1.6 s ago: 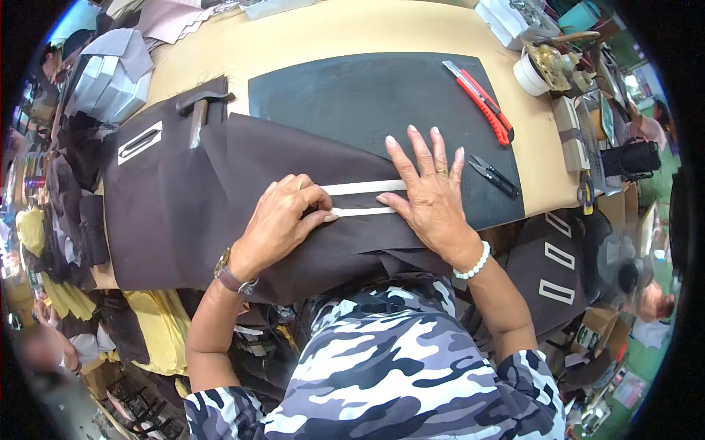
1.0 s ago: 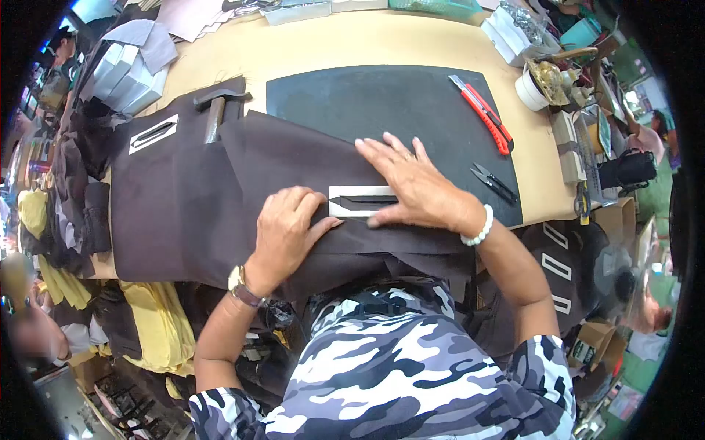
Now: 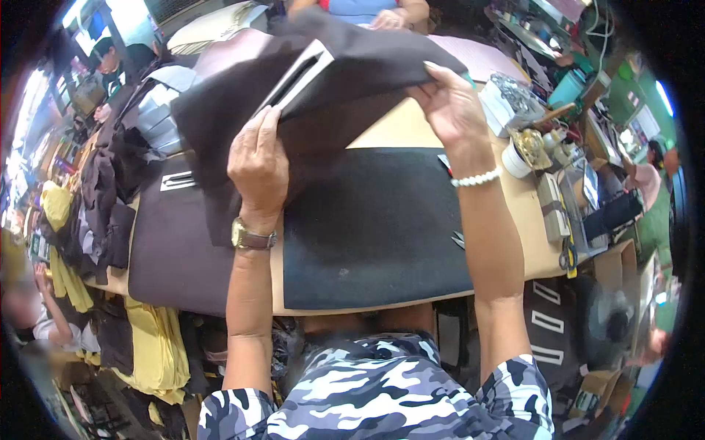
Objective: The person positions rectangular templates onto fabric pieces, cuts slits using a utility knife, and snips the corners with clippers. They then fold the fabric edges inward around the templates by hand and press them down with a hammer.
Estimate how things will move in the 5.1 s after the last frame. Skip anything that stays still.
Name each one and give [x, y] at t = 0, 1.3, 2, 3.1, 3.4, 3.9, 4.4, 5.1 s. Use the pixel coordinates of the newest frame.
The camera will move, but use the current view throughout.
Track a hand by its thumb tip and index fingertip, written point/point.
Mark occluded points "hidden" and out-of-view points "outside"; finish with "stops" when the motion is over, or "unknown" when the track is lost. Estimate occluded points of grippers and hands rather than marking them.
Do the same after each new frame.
dark brown fabric piece with white template: [303, 99] [386, 211] [389, 212] [379, 215] [375, 215] [368, 214] [377, 210] [367, 213]
left hand: [272, 131]/[276, 105] [382, 250]/[375, 249] [383, 249]/[375, 245] [353, 264]/[353, 257] [342, 266]/[340, 259] [334, 268]/[326, 253] [331, 270]/[322, 253] [324, 272]/[315, 244]
right hand: [429, 64]/[431, 55] [405, 258]/[405, 237] [405, 256]/[403, 236] [399, 249]/[405, 214] [383, 253]/[389, 216] [351, 258]/[350, 220] [334, 262]/[329, 227] [348, 268]/[349, 221]

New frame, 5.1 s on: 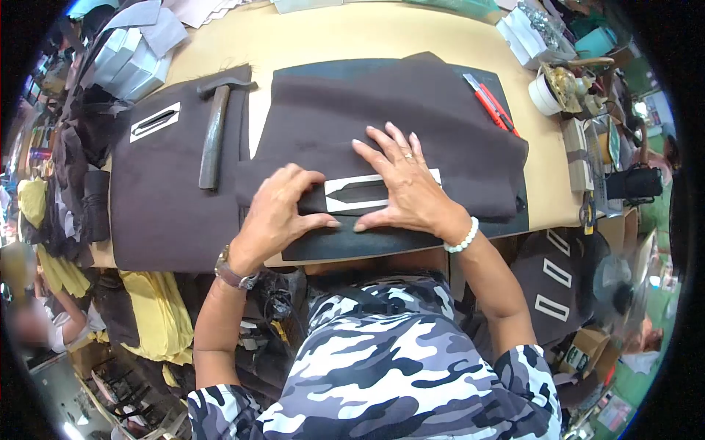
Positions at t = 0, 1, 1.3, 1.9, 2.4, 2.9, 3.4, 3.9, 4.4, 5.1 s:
dark brown fabric piece with white template: [380, 137] [220, 217] [202, 353] [169, 217] [176, 188] [170, 184] [177, 195] stops
dark brown fabric piece with white template: [542, 319] [542, 319] [542, 319] [542, 319] [542, 319] [542, 319] [542, 319] [542, 319] [542, 319] [517, 323]
hammer: [216, 126] [216, 126] [216, 126] hidden hidden hidden [253, 83] [221, 126] stops
left hand: [329, 214]/[315, 178] [146, 348]/[142, 344] [77, 391]/[72, 384] [106, 149]/[91, 153] [132, 139]/[109, 149] [171, 102]/[150, 99] [185, 103]/[166, 105] [185, 104]/[165, 106] [172, 110]/[160, 96] [305, 76]/[290, 37]
right hand: [358, 208]/[358, 147] [272, 352]/[265, 334] outside/[182, 429] [211, 106]/[212, 79] [216, 86]/[230, 55] [226, 77]/[234, 53] [279, 35]/[258, 10] [240, 84]/[220, 62] [523, 201]/[550, 184] [540, 298]/[550, 300]

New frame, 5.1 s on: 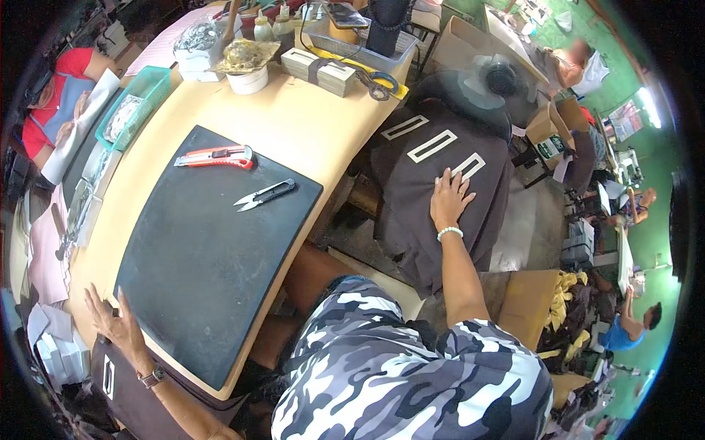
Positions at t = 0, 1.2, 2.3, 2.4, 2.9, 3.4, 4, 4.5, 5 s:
dark brown fabric piece with white template: [446, 220] [463, 218] [452, 238] [420, 224] [188, 292] outside [191, 366] [191, 332] [201, 311]
black thread clippers: [267, 195] [267, 195] [267, 195] [267, 195] [267, 195] [267, 195] [267, 195] [267, 195] [285, 168]
left hand: [115, 292]/[89, 284] [223, 294]/[185, 261] [173, 378]/[154, 299] [137, 393]/[115, 316] unknown
right hand: [438, 181]/[450, 170] [540, 221]/[531, 208] [170, 331]/[108, 284] [145, 368]/[63, 297] [114, 302]/[117, 243] outside [186, 304]/[154, 284] [222, 250]/[207, 215] [276, 176]/[277, 167]

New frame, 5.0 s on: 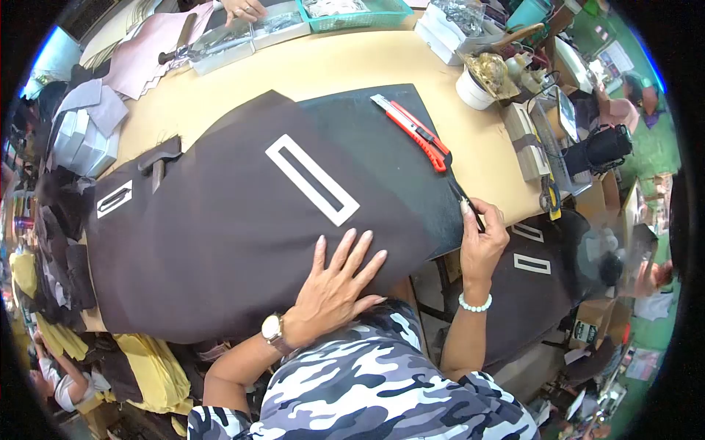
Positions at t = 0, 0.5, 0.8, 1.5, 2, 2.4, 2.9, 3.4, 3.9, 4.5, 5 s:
red utility knife: [414, 132] [414, 132] [414, 132] [414, 132] [401, 117] [341, 159] [321, 169] [317, 166] [296, 151] [332, 186] [376, 216]
black thread clippers: [467, 205] [414, 223] stops
left hand: [381, 300]/[382, 253] [393, 294]/[393, 248] [392, 294]/[393, 248] [393, 297]/[394, 246] [315, 191]/[285, 141] [314, 189]/[273, 139] [318, 192]/[270, 139] [323, 197]/[272, 140] stops
right hand: [463, 209]/[469, 203] [420, 220]/[427, 207] outside outside [419, 138]/[433, 117] [350, 178]/[349, 152] [339, 190]/[321, 156] [339, 187]/[320, 155] [306, 150]/[299, 143] [350, 191]/[354, 185] [402, 236]/[386, 205]

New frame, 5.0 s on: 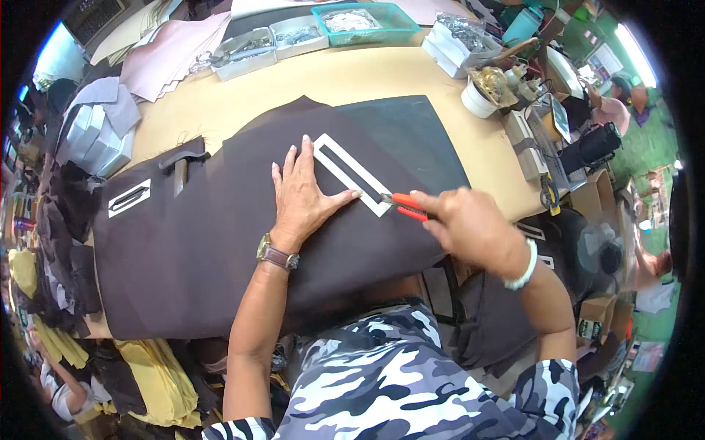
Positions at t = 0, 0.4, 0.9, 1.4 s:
dark brown fabric piece with white template: [281, 225] [296, 216] [315, 224] [318, 238]
red utility knife: [410, 206] [410, 122] [422, 132] [422, 132]
black thread clippers: [438, 221] [438, 221] [433, 208] [355, 181]
left hand: [355, 195]/[304, 139] [242, 167]/[209, 158] [257, 129]/[253, 149] [293, 149]/[293, 170]
right hand: [433, 222]/[418, 195] [421, 133]/[431, 119] [444, 212]/[442, 202] [359, 185]/[349, 170]

